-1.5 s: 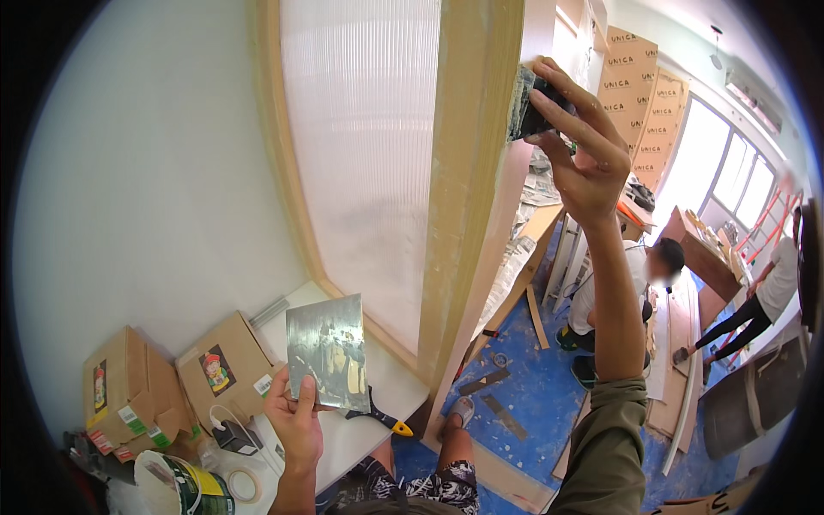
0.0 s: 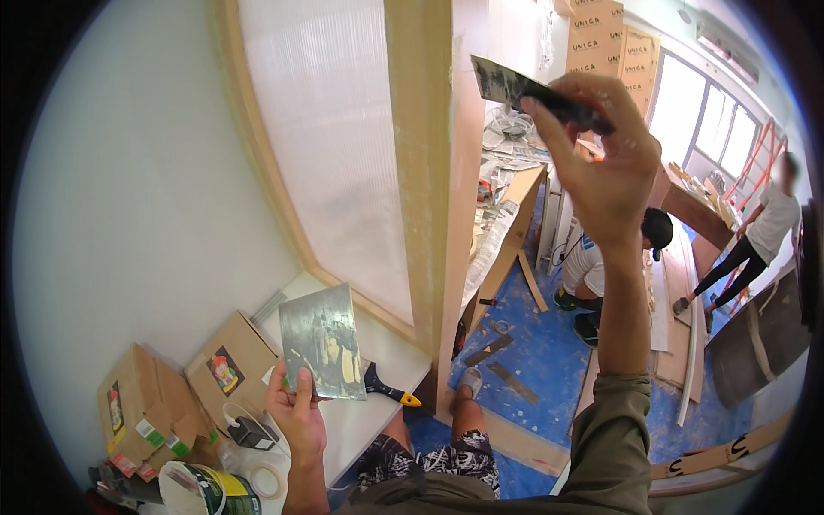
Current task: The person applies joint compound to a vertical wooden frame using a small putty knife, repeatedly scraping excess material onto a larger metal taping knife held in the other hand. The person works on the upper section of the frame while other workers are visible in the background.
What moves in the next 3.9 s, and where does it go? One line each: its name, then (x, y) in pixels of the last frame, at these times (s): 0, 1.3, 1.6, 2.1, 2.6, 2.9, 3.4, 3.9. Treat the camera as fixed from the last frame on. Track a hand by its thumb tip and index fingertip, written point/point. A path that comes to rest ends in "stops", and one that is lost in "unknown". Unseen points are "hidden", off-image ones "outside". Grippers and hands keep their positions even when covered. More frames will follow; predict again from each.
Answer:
small dark putty knife: (534, 95) (506, 247) (441, 385) (545, 122) (517, 112) (506, 212) (439, 66) (449, 311)
large rectangular metal taping knife: (322, 342) (391, 338) (433, 339) (368, 336) (351, 342) (357, 343) (361, 354) (364, 360)
left hand: (302, 372)/(297, 356) (353, 359)/(369, 340) (387, 362)/(408, 355) (324, 359)/(345, 340) (321, 362)/(337, 346) (328, 366)/(345, 348) (333, 372)/(337, 346) (334, 377)/(344, 356)
right hand: (541, 107)/(546, 86) (516, 256)/(523, 221) (444, 390)/(444, 374) (540, 135)/(534, 109) (528, 123)/(509, 92) (520, 218)/(508, 198) (479, 62)/(451, 44) (473, 320)/(458, 304)

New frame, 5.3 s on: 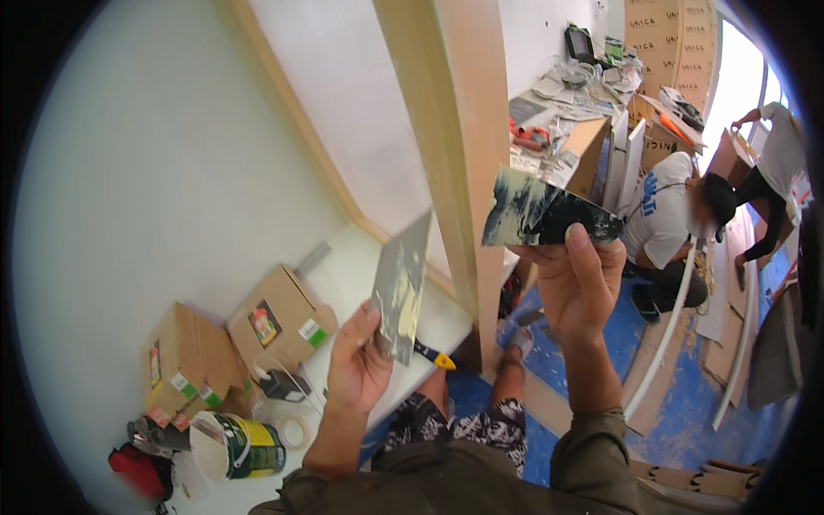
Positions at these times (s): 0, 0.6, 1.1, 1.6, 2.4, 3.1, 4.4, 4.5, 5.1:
small dark putty knife: (543, 216) (461, 351) outside outside (533, 16) (536, 297) outside outside hidden
large rectangular metal taping knife: (400, 287) (404, 299) (375, 312) (384, 301) (395, 294) (362, 267) (348, 321) (353, 319) (358, 316)
left hand: (367, 314)/(385, 290) (343, 322)/(373, 301) (342, 333)/(361, 311) (352, 323)/(368, 306) (364, 318)/(377, 302) (336, 299)/(357, 266) (323, 343)/(339, 310) (326, 341)/(343, 308) (330, 336)/(346, 308)
right hand: (578, 237)/(560, 202) (472, 357)/(464, 349) (594, 6)/outside outside (566, 35)/outside (541, 306)/(541, 298) unknown

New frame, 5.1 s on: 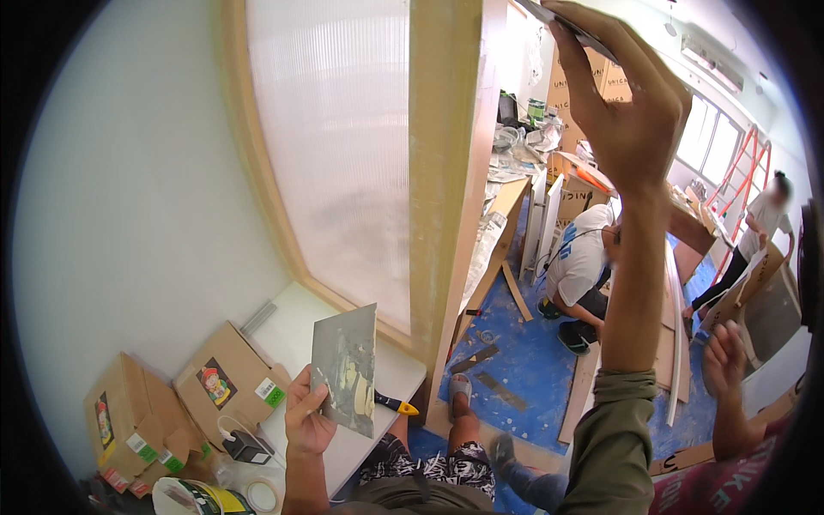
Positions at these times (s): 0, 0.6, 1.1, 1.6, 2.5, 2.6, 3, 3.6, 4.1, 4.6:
small dark putty knife: (563, 22) (470, 96) (487, 10) (467, 183) (576, 119) (574, 77) (468, 42) (564, 67) (526, 68) (539, 181)
large rectangular metal taping knife: (345, 368) (348, 372) (352, 374) (351, 376) (365, 350) stops
left hand: (320, 388)/(330, 362) (321, 387)/(331, 363) (325, 392)/(335, 365) (325, 393)/(335, 365) (343, 369)/(346, 347) stops
right hand: (572, 35)/(560, 3) (507, 109)/(468, 86) (527, 28)/(478, 3) (501, 207)/(473, 176) (575, 129)/(577, 116) (583, 97)/(586, 79) (502, 41)/(493, 23) (562, 87)/(569, 59) (540, 76)/(536, 56) (540, 187)/(552, 167)

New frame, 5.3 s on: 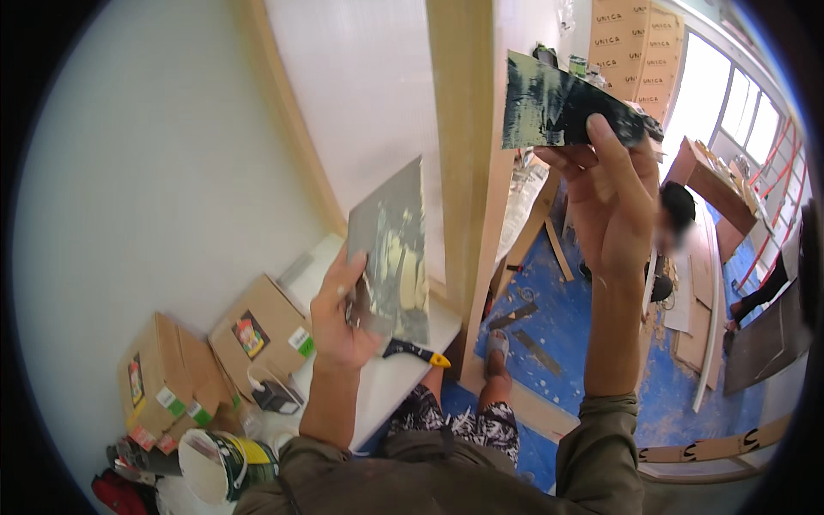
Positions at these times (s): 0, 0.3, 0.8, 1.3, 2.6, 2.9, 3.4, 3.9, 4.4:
small dark putty knife: (569, 111) (507, 299) (486, 361) (572, 103) (536, 5) (591, 13) (571, 46) (511, 44) outside
large rectangular metal taping knife: (390, 256) (404, 282) (410, 294) (361, 297) (367, 310) (362, 305) (378, 308) (382, 309) (379, 314)
left hand: (352, 260)/(376, 227) (363, 265)/(385, 238) (374, 275)/(397, 263) (340, 295)/(355, 278) (345, 304)/(360, 285) (341, 300)/(355, 283) (357, 303)/(369, 286) (362, 303)/(372, 287) (355, 309)/(367, 289)
right hand: (603, 127)/(589, 96) (522, 304)/(526, 283) (497, 366)/(497, 345) (557, 116)/(583, 100) (518, 14)/(525, 1) (584, 17)/(588, 14) (561, 47)/(566, 34) (508, 49)/(533, 4) (488, 19)/outside

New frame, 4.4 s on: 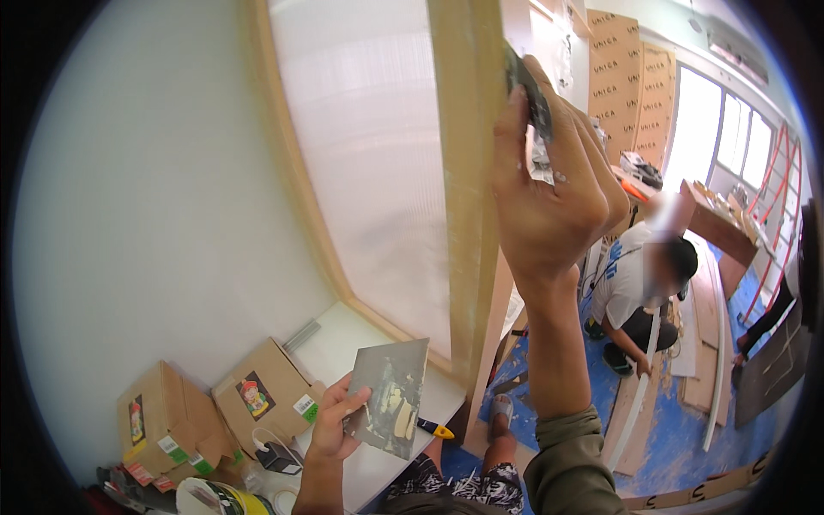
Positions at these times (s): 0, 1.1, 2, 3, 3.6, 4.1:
small dark putty knife: (527, 93) (587, 139) (529, 42) (538, 29) (514, 75) (552, 23)
large rectangular metal taping knife: (388, 395) (387, 397) (398, 393) (389, 397) (384, 404) (405, 420)
left hand: (364, 390)/(376, 370) (364, 394)/(375, 374) (374, 392)/(382, 373) (366, 394)/(371, 374) (360, 402)/(368, 381) (383, 417)/(395, 392)
right hand: (513, 115)/(539, 64) (579, 151)/(595, 139) (527, 67)/(525, 21) (554, 51)/(546, 22) (553, 108)/(539, 82) (558, 33)/(554, 18)

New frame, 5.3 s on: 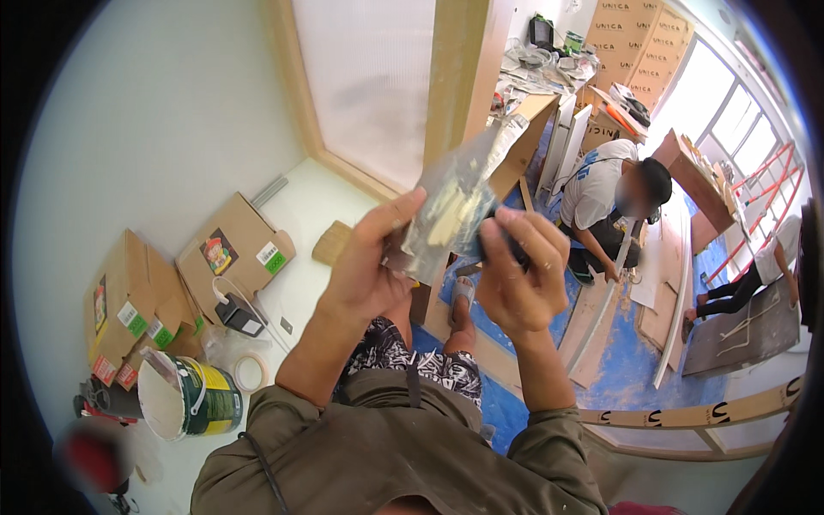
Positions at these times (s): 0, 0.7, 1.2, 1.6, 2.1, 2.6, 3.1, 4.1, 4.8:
small dark putty knife: (489, 224) (498, 163) (502, 121) outside outside outside outside outside outside
large rectangular metal taping knife: (444, 210) (353, 218) (350, 234) (379, 194) (367, 99) (367, 67) (360, 74) (363, 74) (366, 77)
left hand: (400, 196)/(442, 206) (318, 211)/(341, 198) (317, 226)/(338, 211) (347, 185)/(366, 172) (329, 88)/(350, 86) (330, 53)/(357, 53) (322, 59)/(343, 61) (328, 60)/(349, 62) (336, 63)/(358, 64)

